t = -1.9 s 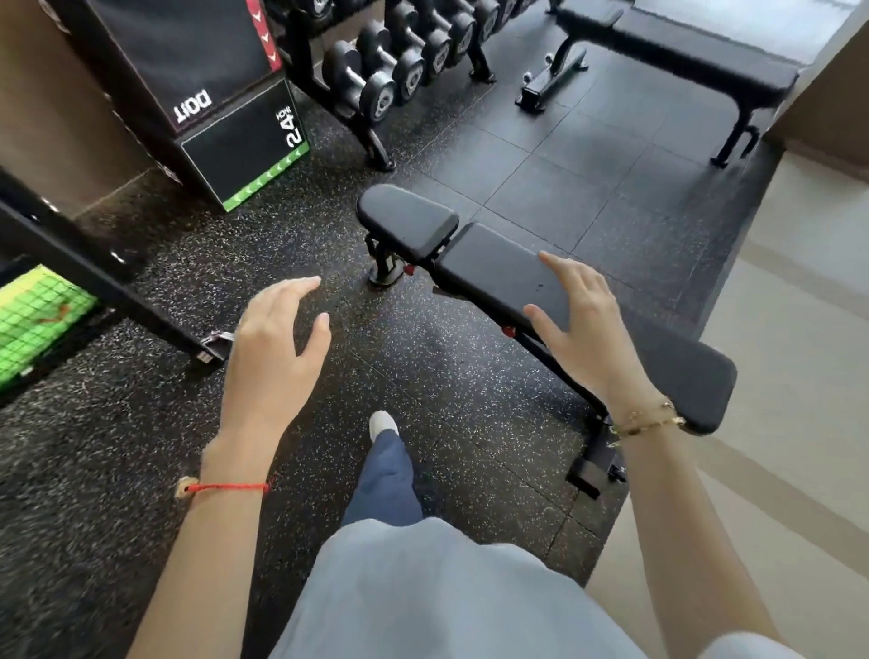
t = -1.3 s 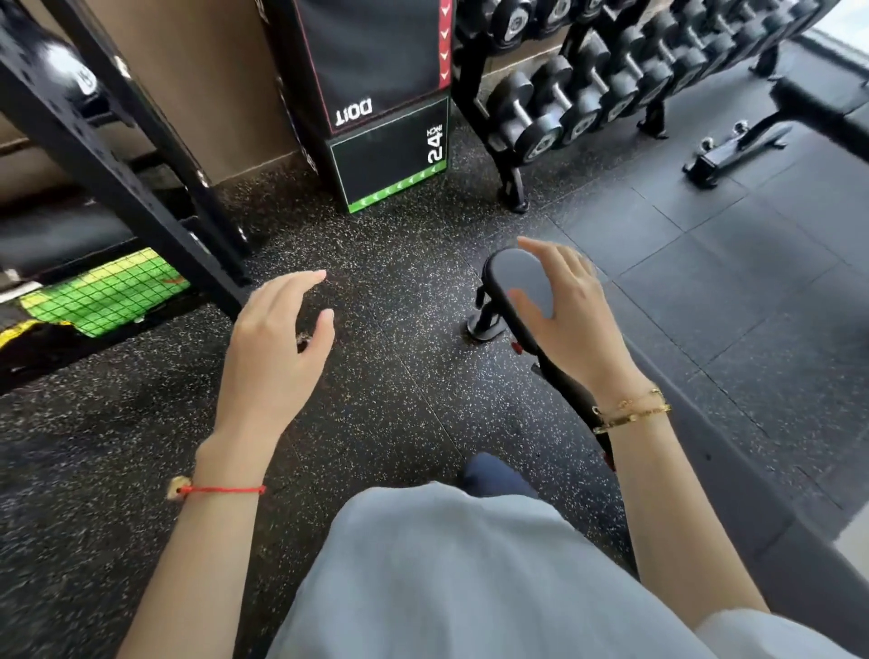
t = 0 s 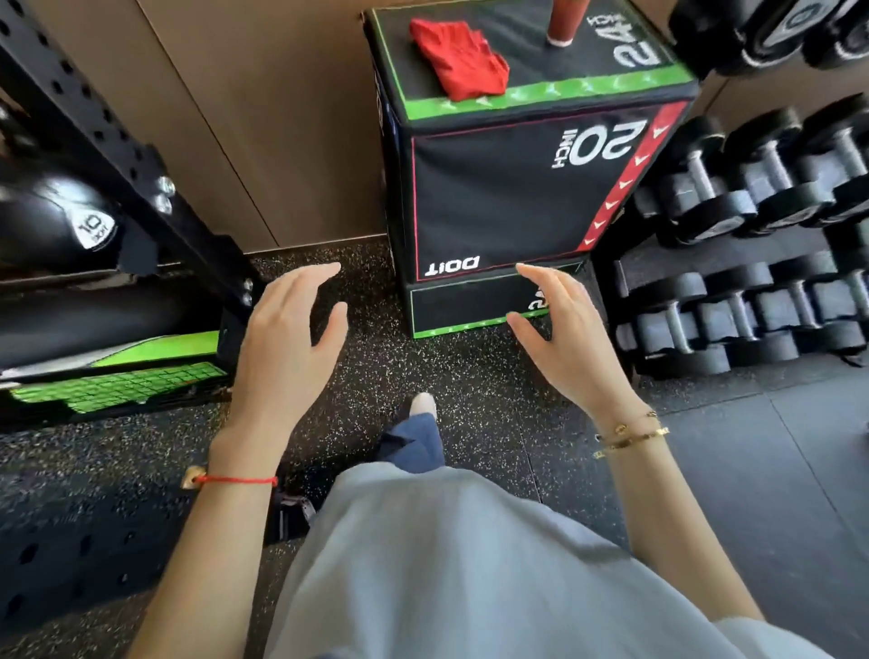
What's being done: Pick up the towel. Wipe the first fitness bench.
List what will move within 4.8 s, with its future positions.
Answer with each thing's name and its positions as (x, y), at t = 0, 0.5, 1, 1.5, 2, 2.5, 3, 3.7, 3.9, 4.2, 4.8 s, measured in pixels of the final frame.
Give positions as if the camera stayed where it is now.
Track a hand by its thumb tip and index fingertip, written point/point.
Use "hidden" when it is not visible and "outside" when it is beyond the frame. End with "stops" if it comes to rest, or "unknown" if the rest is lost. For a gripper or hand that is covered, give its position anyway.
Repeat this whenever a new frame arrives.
red towel: (460, 58) (460, 58) (460, 58) (460, 58) (455, 58) (497, 56) (532, 72) (533, 223) (528, 295) (499, 469) outside
left hand: (337, 305)/(335, 266) (381, 94)/(380, 66) (417, 63)/(414, 44) (426, 87)/(421, 74) (426, 85)/(421, 74) (440, 86)/(439, 75) (452, 68)/(461, 61) (500, 156)/(519, 158) (509, 210)/(529, 215) (498, 334)/(521, 341) (534, 582)/(562, 599)
right hand: (514, 316)/(521, 269) (500, 119)/(508, 84) (504, 46)/(509, 25) (462, 56)/(484, 28) (467, 56)/(471, 53) (507, 43)/(510, 46) (546, 65)/(549, 62) (550, 220)/(560, 224) (545, 298)/(556, 297) (518, 477)/(527, 482) outside

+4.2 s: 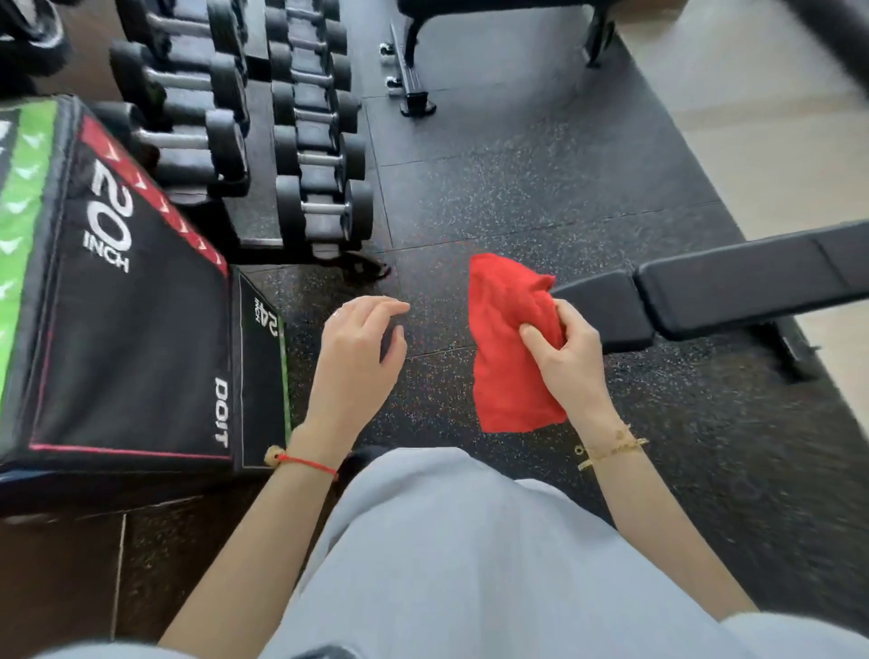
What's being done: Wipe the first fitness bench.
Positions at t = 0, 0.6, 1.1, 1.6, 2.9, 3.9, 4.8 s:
red towel: (515, 342) (688, 342) (702, 284) (699, 270) (613, 313) (593, 312) (608, 326)
left hand: (394, 331)/(402, 311) (587, 326)/(595, 308) (627, 256)/(631, 238) (631, 265)/(630, 251) (561, 315)/(559, 305) (556, 316)/(556, 303) (550, 325)/(548, 311)
right hand: (524, 327)/(527, 320) (700, 330)/(704, 326) (712, 270)/(718, 253) (704, 258)/(701, 246) (593, 312)/(588, 294) (574, 309)/(570, 290) (587, 323)/(583, 305)

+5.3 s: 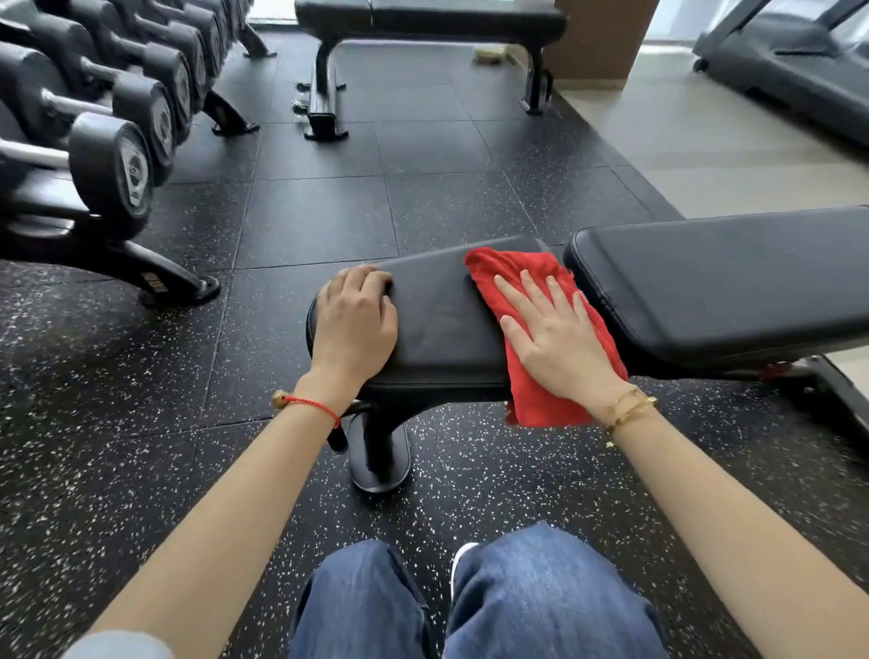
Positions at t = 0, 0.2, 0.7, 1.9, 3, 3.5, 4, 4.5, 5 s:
red towel: (546, 333) (529, 276) (538, 309) (540, 304) (458, 342) (433, 343) (531, 314) (533, 302) (549, 300)
left hand: (381, 301)/(385, 287) (379, 299)/(385, 286) (379, 301)/(385, 281) (381, 302)/(386, 282) (315, 338)/(319, 307) (325, 320)/(329, 291) (433, 301)/(434, 279) (451, 298)/(448, 287) (445, 302)/(448, 289)
right hand: (507, 317)/(503, 274) (495, 265)/(497, 230) (502, 296)/(495, 256) (511, 294)/(504, 254) (407, 339)/(386, 301) (376, 342)/(355, 299) (491, 306)/(482, 265) (500, 288)/(492, 255) (523, 287)/(512, 253)

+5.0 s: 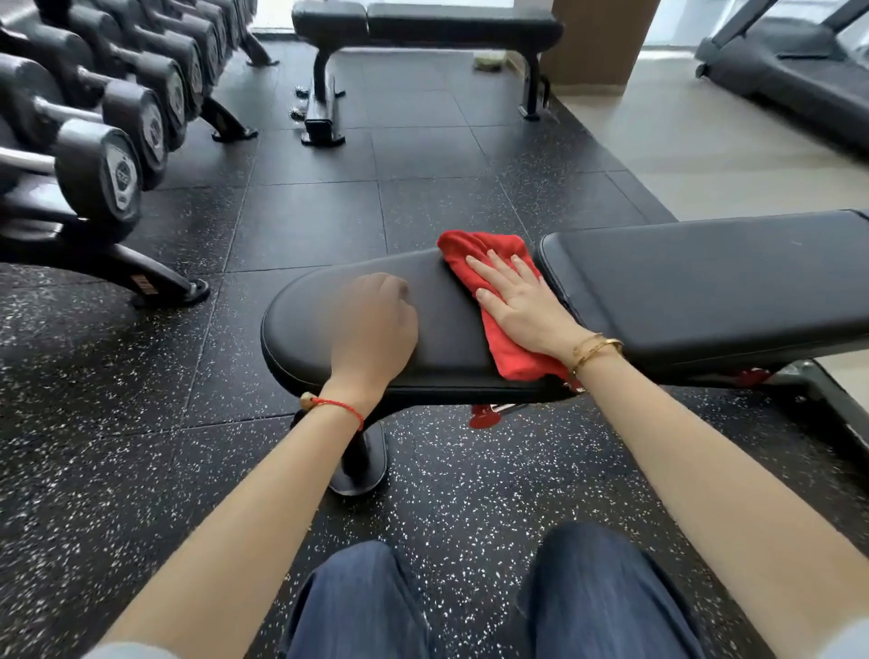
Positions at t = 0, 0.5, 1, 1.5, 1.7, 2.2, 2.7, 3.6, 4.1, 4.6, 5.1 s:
red towel: (506, 303) (496, 306) (497, 304) (513, 291) (575, 267) (594, 276) (645, 270) (627, 300) (612, 273) (631, 269) (667, 285)
left hand: (398, 305)/(403, 291) (393, 305)/(395, 291) (396, 302)/(395, 290) (421, 295)/(414, 277) (487, 272)/(476, 251) (532, 285)/(519, 268) (527, 289)/(520, 268) stops
right hand: (480, 290)/(471, 256) (470, 300)/(448, 266) (469, 300)/(446, 267) (486, 278)/(468, 250) (560, 253)/(542, 218) (570, 266)/(555, 236) (620, 261)/(610, 230) (603, 292)/(584, 256) (589, 263)/(576, 231) (606, 259)/(593, 228) (644, 275)/(631, 243)

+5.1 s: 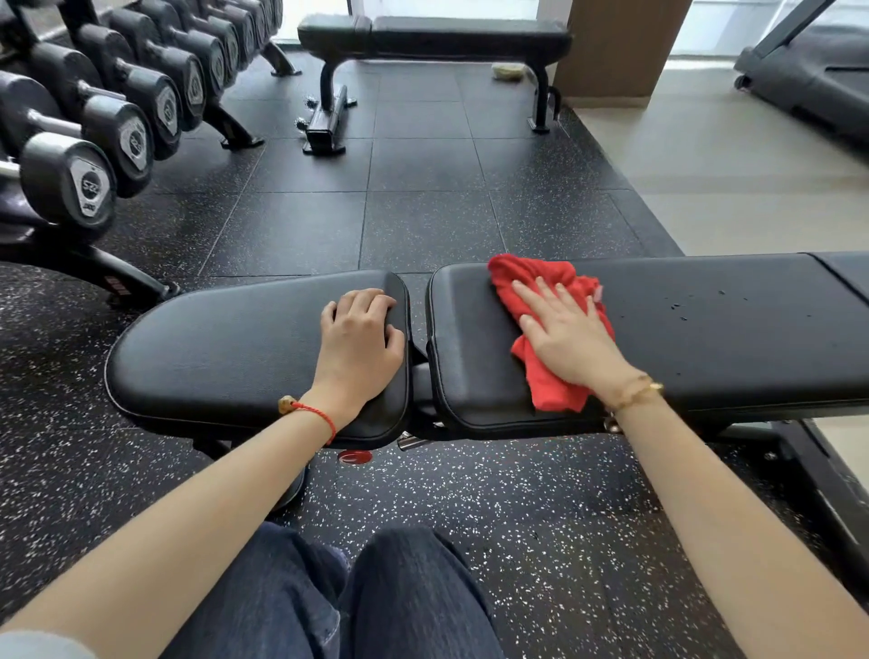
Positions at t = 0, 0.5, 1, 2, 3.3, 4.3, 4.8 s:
red towel: (551, 329) (532, 352) (512, 315) (611, 355) (591, 332) (628, 354) (602, 330)
left hand: (387, 329)/(390, 306) (386, 328)/(389, 306) (387, 328)/(391, 307) (500, 329)/(499, 316) (506, 342)/(501, 318) (505, 339)/(505, 315) (516, 336)/(507, 319)
right hand: (525, 316)/(519, 280) (505, 341)/(493, 299) (481, 303)/(474, 268) (582, 342)/(573, 304) (563, 312)/(568, 280) (603, 346)/(589, 302) (577, 324)/(558, 287)

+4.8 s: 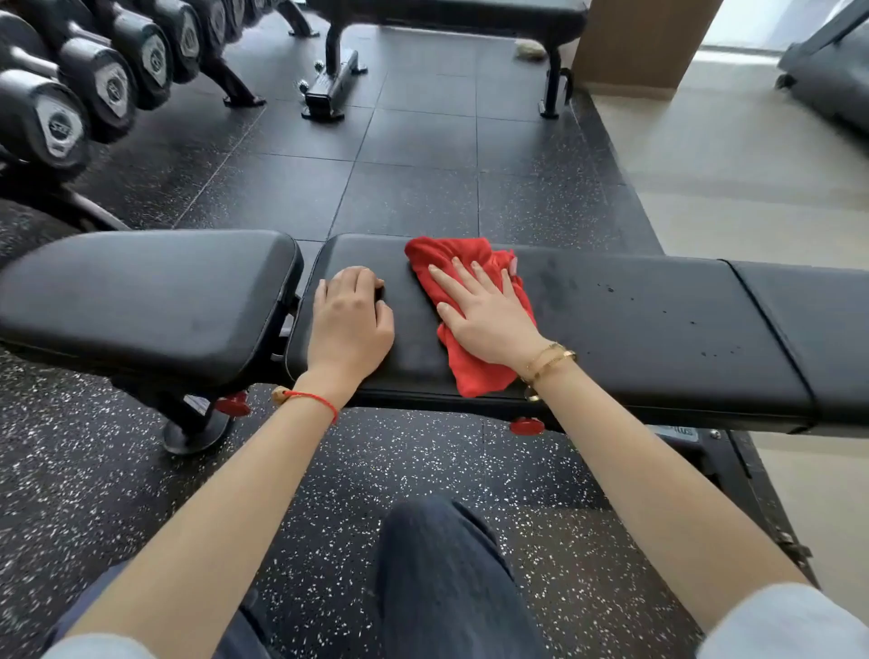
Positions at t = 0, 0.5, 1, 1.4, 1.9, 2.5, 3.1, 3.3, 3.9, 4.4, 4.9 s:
red towel: (471, 311) (490, 279) (539, 297) (490, 329) (477, 296) (534, 284) (589, 303) (558, 305) (603, 291) (668, 335) (599, 353)
left hand: (376, 306)/(375, 289) (380, 304)/(380, 281) (379, 303)/(380, 279) (379, 303)/(381, 280) (380, 303)/(381, 280) (380, 305)/(379, 283) (452, 305)/(455, 283) (488, 313)/(486, 286) (491, 320)/(485, 293) stops
right hand: (442, 301)/(434, 263) (457, 270)/(452, 236) (511, 287)/(502, 251) (459, 322)/(446, 279) (443, 288)/(437, 251) (501, 274)/(498, 239) (557, 292)/(554, 256) (526, 295)/(520, 257) (572, 278)/(571, 244) (636, 318)/(635, 281) (568, 338)/(559, 295)

